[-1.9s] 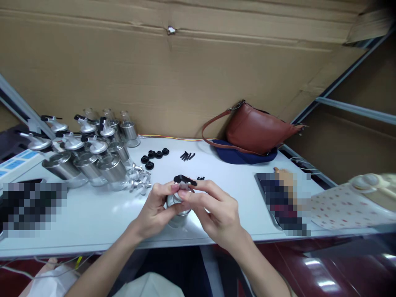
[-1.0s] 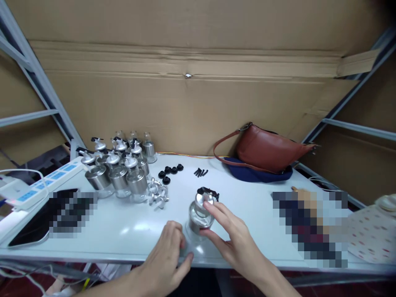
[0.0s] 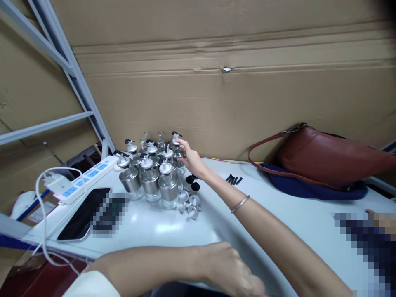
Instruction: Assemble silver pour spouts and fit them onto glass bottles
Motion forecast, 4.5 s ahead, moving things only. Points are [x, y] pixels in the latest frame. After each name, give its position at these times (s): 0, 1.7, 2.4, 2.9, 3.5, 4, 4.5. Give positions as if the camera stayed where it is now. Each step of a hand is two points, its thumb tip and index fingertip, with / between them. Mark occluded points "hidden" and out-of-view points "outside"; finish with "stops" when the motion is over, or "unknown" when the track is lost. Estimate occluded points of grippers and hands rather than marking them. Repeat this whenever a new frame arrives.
left hand: outside/[248, 287] [238, 251]/[241, 221] [258, 248]/[256, 255] outside [285, 226]/[267, 218] [242, 212]/[234, 202] [209, 183]/[211, 184]
right hand: [180, 160]/[176, 141] [181, 270]/[183, 232] outside/[207, 278] [238, 274]/[248, 293] [234, 273]/[239, 256] [229, 219]/[233, 233] [217, 209]/[211, 207]

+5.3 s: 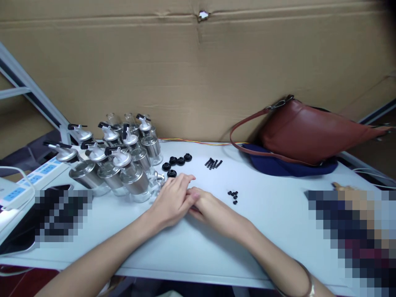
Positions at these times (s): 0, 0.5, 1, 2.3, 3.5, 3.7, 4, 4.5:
silver pour spout: hidden [197, 182] [195, 186] [206, 191] stops
tiny black spout cap: hidden hidden hidden hidden hidden hidden [231, 191] [217, 184]
left hand: [196, 190]/[196, 181] [194, 191]/[194, 179] [199, 192]/[194, 180] [205, 205]/[210, 196] [206, 206]/[210, 195] [206, 206]/[211, 195] [206, 207]/[211, 196] [204, 205]/[203, 192]
right hand: [186, 206]/[178, 206] [203, 182]/[202, 185] [201, 190]/[202, 194] [236, 188]/[235, 191] [239, 204]/[233, 202] [238, 203]/[233, 202] [231, 194]/[231, 193] [217, 186]/[217, 186]

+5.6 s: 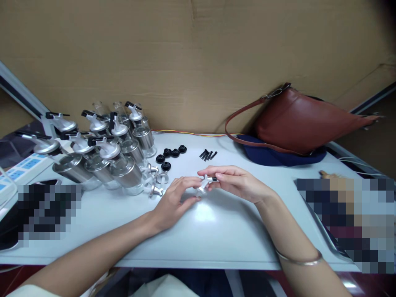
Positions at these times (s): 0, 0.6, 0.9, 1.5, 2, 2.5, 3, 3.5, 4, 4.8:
silver pour spout: [204, 185] [204, 186] [204, 187] [198, 188] [201, 183] [198, 181] [203, 150] [198, 170] [194, 167] [194, 170]
round black stopper: [166, 166] [166, 166] [166, 166] [166, 166] [166, 166] [167, 168] [187, 168] [186, 170] [184, 169] [187, 171]
tiny black spout cap: [214, 179] [213, 180] [213, 181] [208, 184] hidden hidden hidden [210, 172] hidden hidden
left hand: [198, 197]/[201, 187] [200, 199]/[202, 188] [200, 201]/[203, 189] [196, 194]/[201, 186] [186, 185]/[201, 179] [175, 165]/[171, 161] [182, 165]/[180, 168] [184, 169]/[178, 173] [181, 169]/[176, 172] [184, 173]/[183, 168]
right hand: [215, 176]/[201, 174] [216, 181]/[206, 180] [215, 181]/[206, 181] [208, 183]/[202, 183] [201, 183]/[207, 180] [201, 180]/[203, 178] [207, 151]/[205, 151] [201, 173]/[205, 172] [199, 170]/[195, 169] [202, 172]/[194, 175]

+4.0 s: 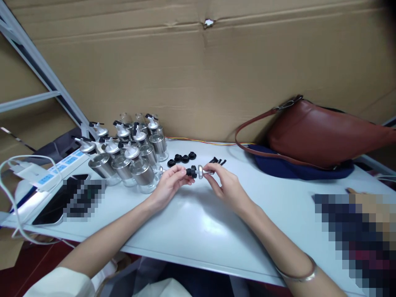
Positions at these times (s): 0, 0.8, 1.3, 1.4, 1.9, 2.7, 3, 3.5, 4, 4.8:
silver pour spout: [202, 172] [201, 174] [200, 176] [200, 176] [201, 172] [199, 185] [200, 188] [199, 190] [197, 188] [199, 180]
round black stopper: [192, 172] [194, 174] [193, 176] [194, 176] [196, 173] [197, 179] [199, 183] [200, 185] [198, 183] [199, 180]
left hand: [189, 171]/[185, 175] [191, 176]/[192, 172] [191, 177]/[191, 174] [192, 178]/[190, 176] [194, 176]/[192, 176] [200, 185]/[196, 181] [202, 192]/[194, 186] [199, 195]/[192, 188] [198, 194]/[191, 186] [201, 191]/[194, 180]
right hand: [206, 175]/[202, 174] [208, 176]/[201, 179] [207, 179]/[201, 184] [206, 178]/[200, 183] [204, 179]/[197, 169] [202, 186]/[198, 179] [201, 192]/[199, 185] [201, 195]/[199, 189] [200, 195]/[198, 187] [198, 183]/[202, 184]

